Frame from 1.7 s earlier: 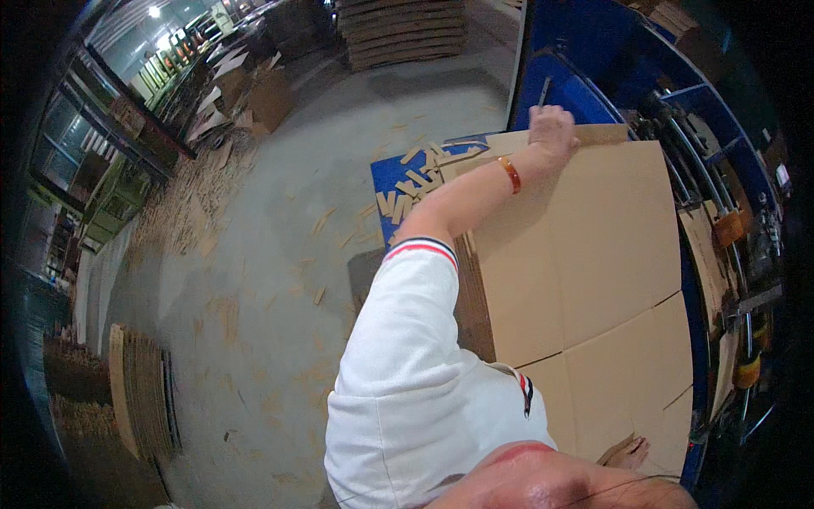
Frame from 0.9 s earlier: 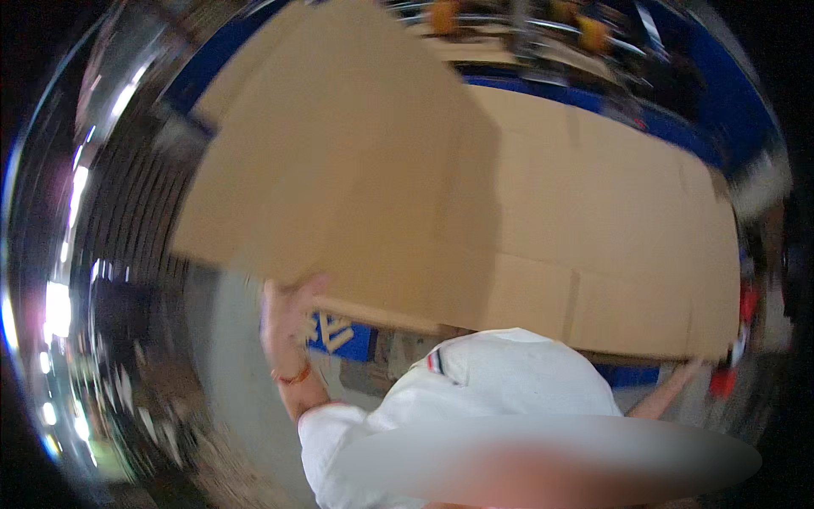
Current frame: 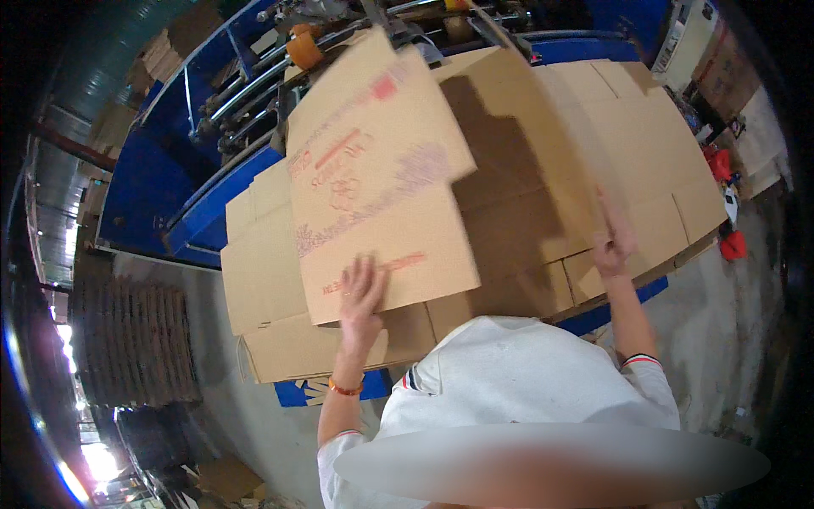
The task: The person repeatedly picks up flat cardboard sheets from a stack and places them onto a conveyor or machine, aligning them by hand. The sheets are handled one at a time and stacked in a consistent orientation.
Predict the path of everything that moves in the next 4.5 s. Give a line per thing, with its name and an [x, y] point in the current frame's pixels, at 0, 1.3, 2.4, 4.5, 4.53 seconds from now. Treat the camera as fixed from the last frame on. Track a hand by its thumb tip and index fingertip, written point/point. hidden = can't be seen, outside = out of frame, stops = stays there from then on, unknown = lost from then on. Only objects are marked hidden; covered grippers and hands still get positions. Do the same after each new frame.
printed brown cardboard box sheet: [464, 191] [435, 183] [435, 166] [354, 62] [354, 62]
printed brown cardboard box sheet: hidden hidden [491, 292] [415, 217] [415, 216]
left hand: [372, 297]/[377, 270] [282, 196]/[288, 217] [413, 300]/[389, 253] [265, 259]/[258, 276] [262, 260]/[257, 277]
right hand: [590, 226]/[596, 199] [553, 90]/[551, 108] [543, 256]/[545, 208] [557, 193]/[558, 176] [557, 193]/[558, 176]

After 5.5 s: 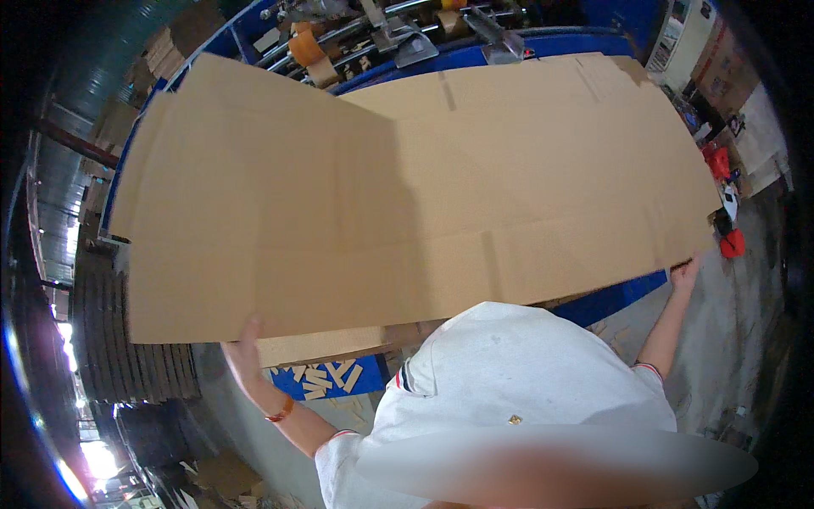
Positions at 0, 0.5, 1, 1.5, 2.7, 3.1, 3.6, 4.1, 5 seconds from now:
printed brown cardboard box sheet: [439, 204] [432, 185] [433, 154] [417, 111] [359, 56] [359, 56] hidden hidden hidden
printed brown cardboard box sheet: hidden hidden [478, 281] [478, 281] [422, 203] [430, 199] [432, 178] [427, 157] [396, 112]
left hand: [252, 318]/[234, 308] [284, 298]/[275, 292] [389, 279]/[407, 242] [361, 191]/[376, 164] [167, 309]/[176, 287] [269, 339]/[240, 328] [250, 294]/[243, 288] [385, 271]/[404, 236] [369, 177]/[382, 150]
right hand: [697, 247]/[686, 241] [626, 205]/[638, 190] [526, 236]/[515, 206] [494, 159]/[480, 130] [604, 191]/[612, 177] [686, 237]/[682, 239] [643, 221]/[655, 216] [520, 238]/[517, 191] [500, 133]/[484, 109]

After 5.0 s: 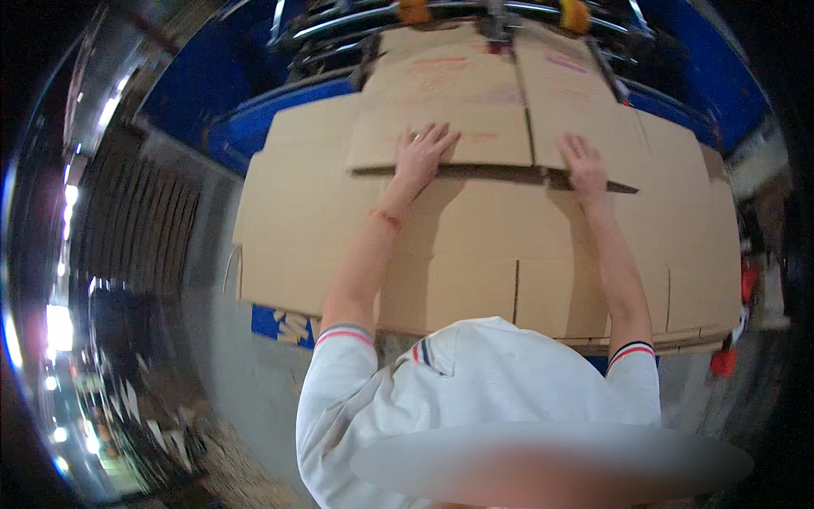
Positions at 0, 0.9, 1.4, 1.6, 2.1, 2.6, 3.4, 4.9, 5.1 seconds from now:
printed brown cardboard box sheet: [477, 102] [464, 36] [464, 36] [464, 36] hidden hidden hidden hidden hidden
printed brown cardboard box sheet: [483, 235] [387, 205] [463, 204] [473, 202] [511, 191] [506, 169] [487, 163] [466, 113] [461, 86]
left hand: [433, 153]/[455, 133] [243, 217]/[230, 229] [229, 298]/[208, 276] [228, 264]/[209, 247] [288, 226]/[278, 216] [418, 258]/[448, 233] [337, 128]/[344, 146] [449, 206]/[446, 170] [448, 143]/[437, 116]
right hand: [568, 164]/[564, 136] [628, 224]/[632, 214] [670, 314]/[685, 323] [692, 342]/[685, 340] [670, 295]/[682, 287] [535, 277]/[532, 254] [636, 143]/[624, 151] [565, 190]/[560, 166] [563, 133]/[562, 115]

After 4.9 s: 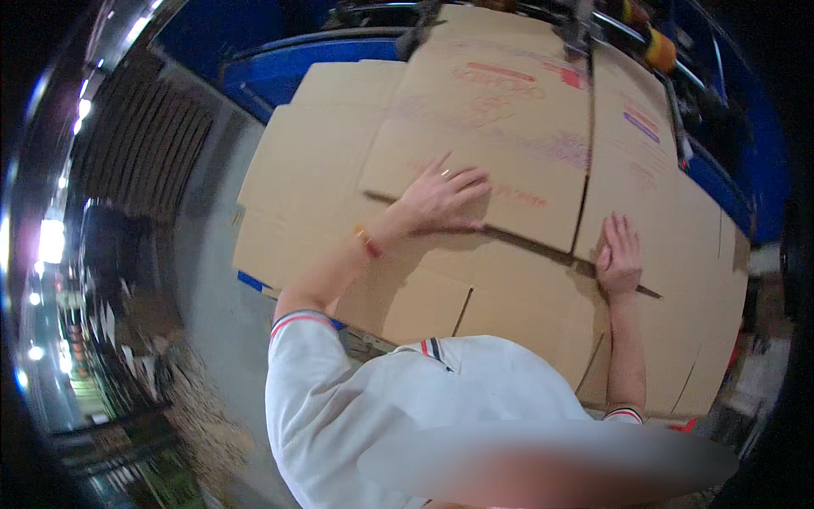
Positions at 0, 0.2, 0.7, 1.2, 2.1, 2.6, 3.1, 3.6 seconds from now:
printed brown cardboard box sheet: [534, 134] [533, 93] [563, 38] [563, 38] [563, 38] hidden hidden hidden
printed brown cardboard box sheet: [490, 274] [490, 274] [481, 219] [588, 301] [552, 278] [611, 331] [579, 237] [550, 219]
left hand: [477, 226]/[486, 184] [496, 152]/[491, 116] [309, 163]/[293, 166] [278, 130]/[263, 136] [214, 211]/[203, 190] [341, 234]/[336, 211] [414, 276]/[456, 261] [397, 139]/[384, 127]
right hand: [604, 245]/[608, 218] [622, 181]/[626, 161] [563, 248]/[576, 225] [560, 248]/[573, 226] [652, 422]/[652, 413] [654, 341]/[673, 331] [564, 339]/[582, 308] [685, 243]/[671, 236]

